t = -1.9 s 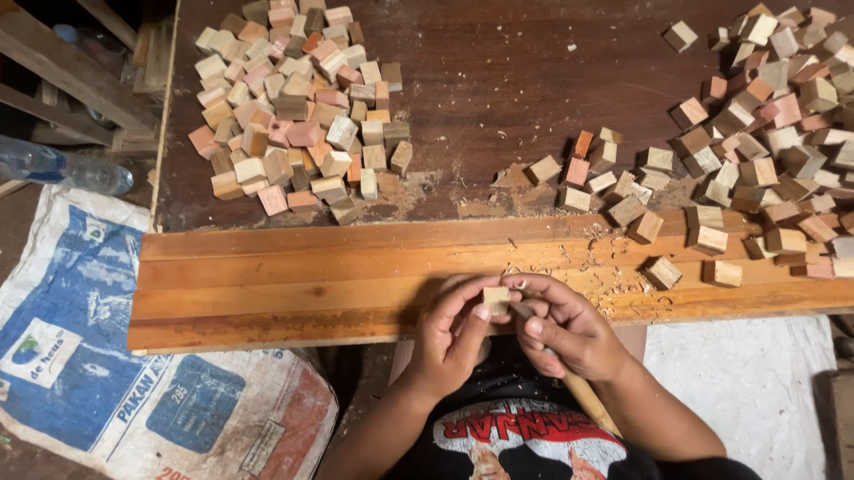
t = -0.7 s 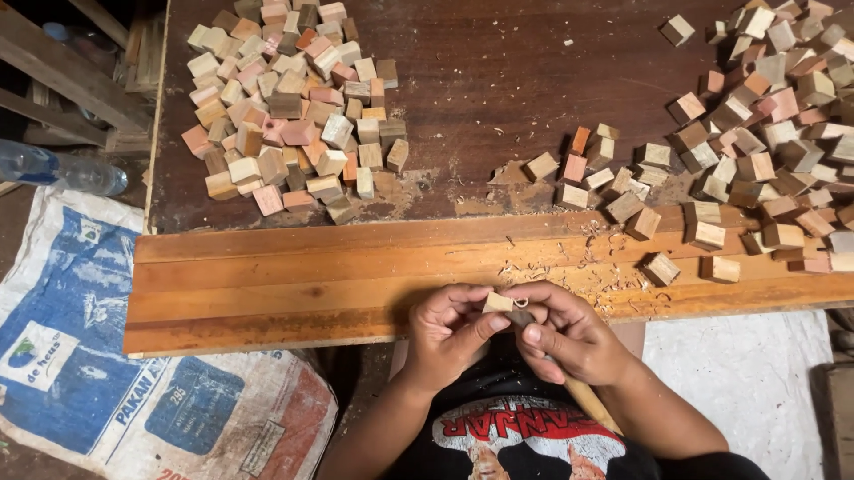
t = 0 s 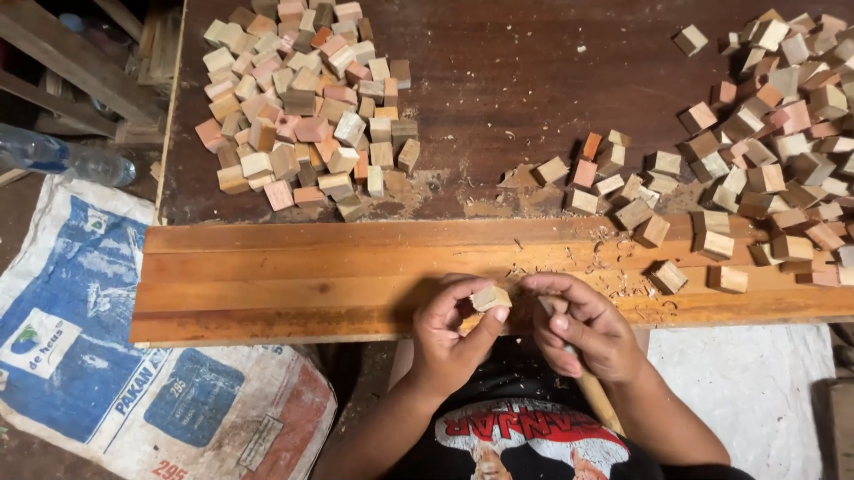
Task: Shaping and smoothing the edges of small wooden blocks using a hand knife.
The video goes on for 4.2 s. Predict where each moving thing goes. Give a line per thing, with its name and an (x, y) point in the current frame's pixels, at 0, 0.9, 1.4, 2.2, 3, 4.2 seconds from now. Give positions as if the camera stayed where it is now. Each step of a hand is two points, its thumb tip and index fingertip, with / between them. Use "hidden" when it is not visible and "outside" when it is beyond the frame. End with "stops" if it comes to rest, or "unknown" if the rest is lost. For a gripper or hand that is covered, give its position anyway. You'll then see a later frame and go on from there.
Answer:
carving knife with long wooden handle: (582, 371) (576, 369) (567, 385) (573, 381) (575, 378) (588, 350)
pale cream wooden block: (490, 299) (503, 309) (499, 310) (502, 305) (494, 315) (450, 276)
left hand: (500, 312)/(492, 288) (512, 323)/(499, 293) (500, 332)/(491, 301) (502, 324)/(498, 291) (509, 328)/(503, 300) (447, 297)/(440, 269)
right hand: (554, 324)/(528, 286) (540, 317)/(518, 287) (527, 341)/(500, 303) (537, 338)/(512, 293) (539, 331)/(516, 301) (547, 282)/(530, 242)

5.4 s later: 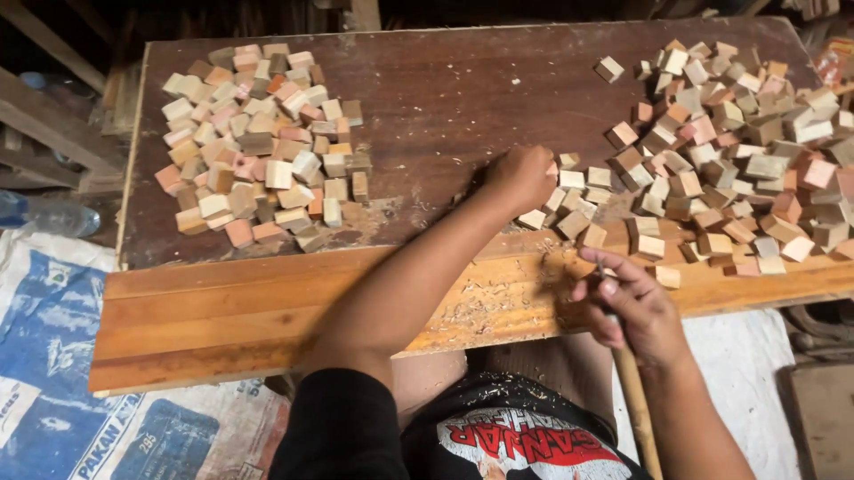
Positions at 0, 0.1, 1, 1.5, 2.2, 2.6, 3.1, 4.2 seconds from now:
carving knife with long wooden handle: (627, 371) (623, 374) (513, 383) (541, 364) (522, 388) (521, 395) (526, 376) (526, 388)
reddish-orange wooden block: hidden hidden (445, 303) (449, 325) stops
left hand: (553, 181)/(548, 178) (553, 172)/(551, 163) (449, 320)/(438, 293) (457, 336)/(446, 311) (450, 342)/(443, 319) (447, 341)/(444, 314) (449, 341)/(444, 308) (440, 338)/(446, 312)
right hand: (607, 286)/(588, 254) (605, 295)/(585, 264) (466, 333)/(448, 294) (508, 306)/(490, 274) (482, 342)/(458, 307) (480, 353)/(457, 322) (491, 334)/(470, 309) (491, 346)/(463, 304)

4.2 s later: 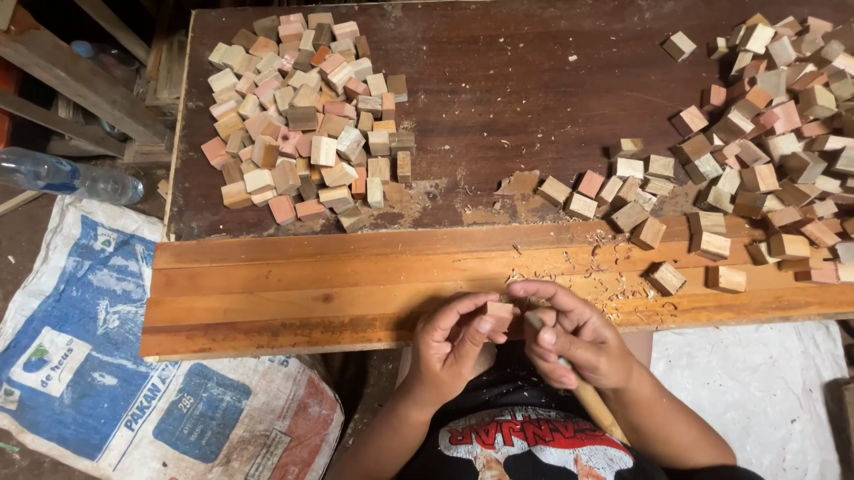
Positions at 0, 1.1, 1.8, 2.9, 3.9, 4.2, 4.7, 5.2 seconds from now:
carving knife with long wooden handle: (578, 384) (593, 375) (571, 390) (585, 383) (577, 389) (584, 381) (578, 390) (577, 384)
left hand: (488, 325)/(494, 299) (485, 335)/(496, 310) (503, 318)/(493, 293) (509, 332)/(512, 304) (505, 331)/(508, 307) (510, 337)/(507, 304) (513, 335)/(503, 302) (495, 326)/(509, 301)
right hand: (541, 338)/(512, 292) (562, 326)/(541, 288) (526, 341)/(509, 291) (554, 339)/(528, 292) (536, 347)/(514, 316) (551, 337)/(529, 308) (539, 348)/(513, 298) (538, 339)/(516, 292)

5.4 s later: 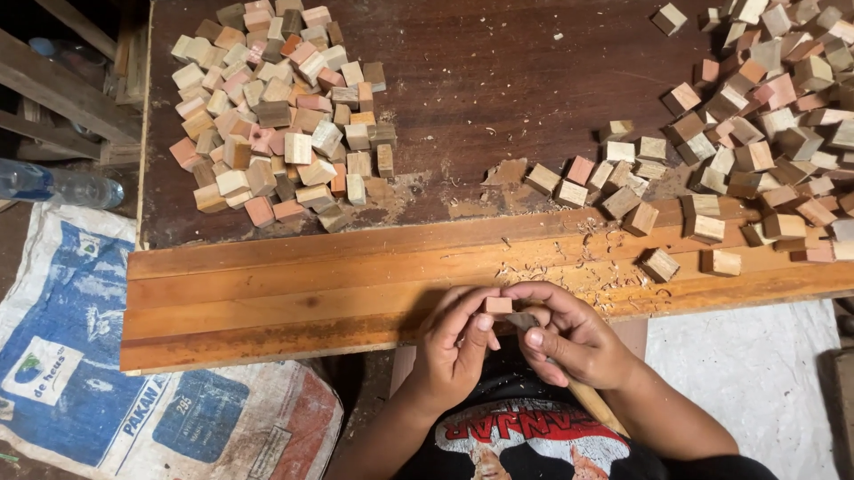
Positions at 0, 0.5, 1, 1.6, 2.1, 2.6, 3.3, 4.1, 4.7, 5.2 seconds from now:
carving knife with long wooden handle: (571, 383) (577, 383) (597, 350) (500, 201) (694, 349) (585, 361) (586, 362) (575, 385) (577, 378) (583, 377)
reddish-orange wooden block: (498, 305) (502, 311) (478, 290) (365, 198) (278, 126) stops
tan-brown wooden block: (542, 179) (542, 179) (542, 179) hidden hidden (505, 277) (515, 295) (508, 311) (507, 313) (503, 305)
left hand: (484, 322)/(497, 291) (488, 326)/(504, 295) (465, 309)/(471, 274) (293, 85)/(249, 38) (536, 202)/(541, 211) (501, 296)/(489, 266) (520, 309)/(506, 288) (506, 329)/(501, 299) (505, 327)/(503, 299) (510, 327)/(500, 289)
right hand: (529, 336)/(505, 297) (536, 337)/(514, 306) (554, 285)/(532, 255) (389, 82)/(377, 46) (670, 260)/(649, 212) (544, 309)/(526, 269) (543, 305)/(519, 273) (534, 341)/(511, 301) (538, 335)/(514, 308) (549, 335)/(522, 294)

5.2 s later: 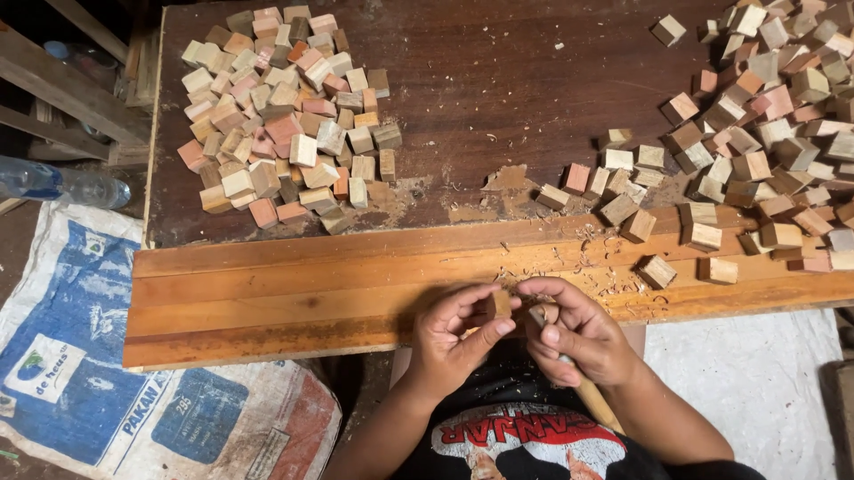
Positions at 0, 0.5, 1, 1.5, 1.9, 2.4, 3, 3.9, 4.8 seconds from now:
carving knife with long wooden handle: (579, 377) (575, 379) (575, 369) (570, 378) (590, 376) (566, 391) (574, 372) (568, 381) (565, 389)
tan-brown wooden block: (500, 304) (508, 320) (511, 313) (503, 315) (495, 317) (492, 304) (501, 313) (502, 327) (500, 312)
left hand: (508, 328)/(499, 289) (512, 337)/(503, 307) (512, 334)/(507, 301) (492, 323)/(498, 300) (493, 327)/(495, 288) (500, 312)/(488, 288) (509, 322)/(494, 295) (503, 344)/(496, 315) (502, 331)/(497, 298)
right hand: (546, 336)/(520, 295) (538, 330)/(514, 307) (538, 319)/(519, 292) (534, 337)/(512, 309) (562, 327)/(542, 281) (523, 343)/(506, 294) (533, 321)/(514, 290) (534, 344)/(512, 322) (526, 346)/(504, 297)

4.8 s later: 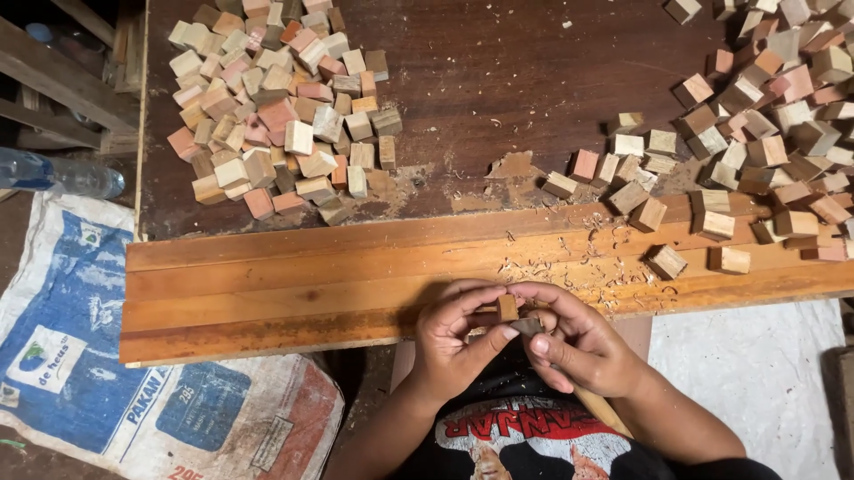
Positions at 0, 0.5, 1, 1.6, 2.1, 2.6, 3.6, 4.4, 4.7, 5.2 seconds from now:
carving knife with long wooden handle: (574, 387) (589, 374) (576, 384) (587, 364) (577, 385) (583, 378) (481, 216) (683, 360) (634, 363) (550, 376)
tan-brown wooden block: (507, 308) (516, 325) (507, 310) (527, 327) (505, 305) (506, 312) hidden hidden hidden hidden
pink wooden block: (584, 165) (584, 165) (584, 165) (584, 165) (584, 165) (584, 165) hidden hidden (545, 232) (477, 295)
left hand: (509, 327)/(503, 293) (521, 343)/(510, 309) (506, 329)/(498, 302) (527, 350)/(524, 318) (510, 323)/(503, 291) (509, 328)/(496, 303) (292, 89)/(277, 57) (581, 185)/(594, 183) (573, 232)/(566, 199) (484, 303)/(481, 281)
right hand: (534, 342)/(511, 292) (546, 320)/(523, 290) (532, 340)/(510, 303) (548, 309)/(526, 279) (534, 340)/(510, 296) (547, 339)/(518, 293) (364, 111)/(359, 81) (663, 275)/(639, 233) (621, 284)/(604, 248) (503, 324)/(487, 274)

